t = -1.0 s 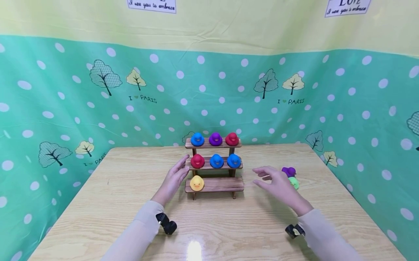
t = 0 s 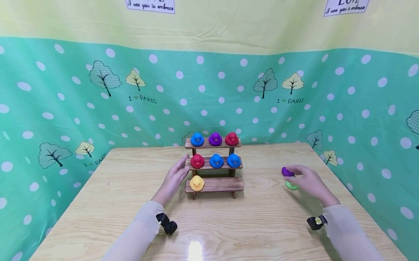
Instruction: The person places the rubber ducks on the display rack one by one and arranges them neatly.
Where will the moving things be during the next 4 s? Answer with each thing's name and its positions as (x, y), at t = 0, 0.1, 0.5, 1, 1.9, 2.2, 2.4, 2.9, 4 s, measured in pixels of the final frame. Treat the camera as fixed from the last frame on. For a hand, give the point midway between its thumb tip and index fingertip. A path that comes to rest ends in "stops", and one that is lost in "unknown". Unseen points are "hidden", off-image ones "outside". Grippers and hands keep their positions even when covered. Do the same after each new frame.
light green rubber duck: (291, 185) (292, 184) (292, 181) (290, 183) (288, 181) (285, 179) (283, 178) (275, 177) (239, 185)
right hand: (285, 174) (286, 176) (289, 182) (288, 184) (286, 183) (283, 180) (280, 179) (272, 178) (236, 187)

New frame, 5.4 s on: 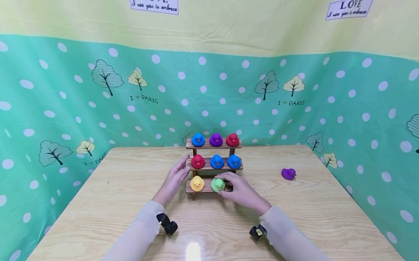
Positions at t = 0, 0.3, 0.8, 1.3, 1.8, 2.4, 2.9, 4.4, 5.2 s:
right hand: (214, 187) (213, 186) (214, 186) (220, 187) (233, 186) (253, 178) (273, 166) (282, 173) (283, 174)

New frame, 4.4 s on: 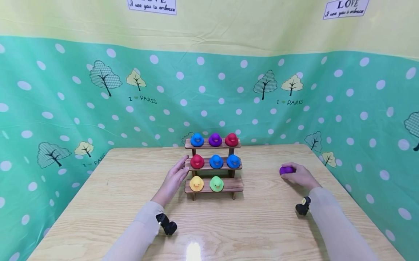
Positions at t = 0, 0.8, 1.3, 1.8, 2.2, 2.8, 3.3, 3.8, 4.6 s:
purple rubber duck: (287, 170) (285, 171) (286, 172) (280, 172) (273, 171) (260, 174) (250, 180) (240, 183) (236, 183)
right hand: (281, 172) (282, 173) (283, 174) (277, 174) (271, 173) (258, 176) (247, 183) (235, 185) (232, 185)

